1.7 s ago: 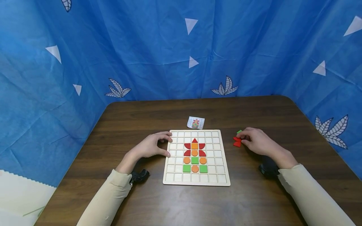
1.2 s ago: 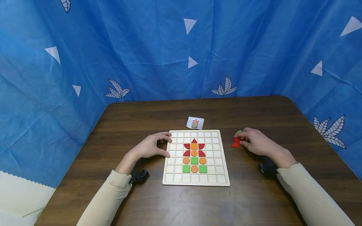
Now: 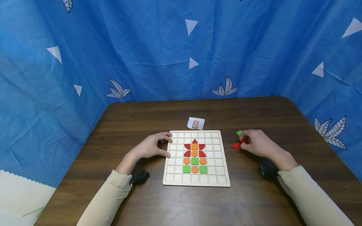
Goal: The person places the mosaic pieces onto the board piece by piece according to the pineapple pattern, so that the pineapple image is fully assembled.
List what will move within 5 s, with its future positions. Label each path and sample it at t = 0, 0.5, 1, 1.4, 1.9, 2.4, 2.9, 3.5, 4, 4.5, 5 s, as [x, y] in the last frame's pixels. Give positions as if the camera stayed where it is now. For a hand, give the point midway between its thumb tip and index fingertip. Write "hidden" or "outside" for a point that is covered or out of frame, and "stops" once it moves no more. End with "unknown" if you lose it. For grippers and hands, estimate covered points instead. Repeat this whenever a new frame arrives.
red quarter-circle mosaic piece: [244, 141] [237, 140] [221, 145] [205, 153] [191, 167] [188, 173] [185, 176] stops
right hand: [242, 145] [236, 141] [219, 148] [202, 157] [188, 171] [185, 177] [185, 182] [183, 182] [184, 182] [198, 160] [227, 135]

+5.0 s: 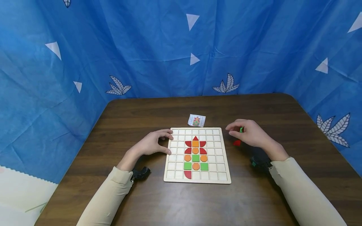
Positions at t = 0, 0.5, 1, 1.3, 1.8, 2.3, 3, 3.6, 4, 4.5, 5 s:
green square mosaic piece: [242, 130] [242, 130] [243, 131] [243, 132] [236, 130] [219, 140] [201, 161] [196, 174] stops
right hand: [228, 132] [238, 130] [241, 132] [241, 131] [235, 130] [218, 141] [199, 166] [194, 178] stops

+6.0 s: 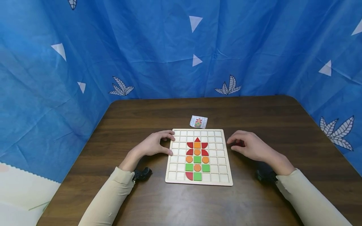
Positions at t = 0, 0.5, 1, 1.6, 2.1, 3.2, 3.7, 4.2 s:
red quarter-circle mosaic piece: [239, 145] [239, 145] [236, 146] [235, 147] [235, 147] [213, 163] [207, 172] [205, 175]
right hand: [230, 148] [239, 147] [236, 148] [234, 150] [234, 150] [213, 162] [208, 172] [208, 176]

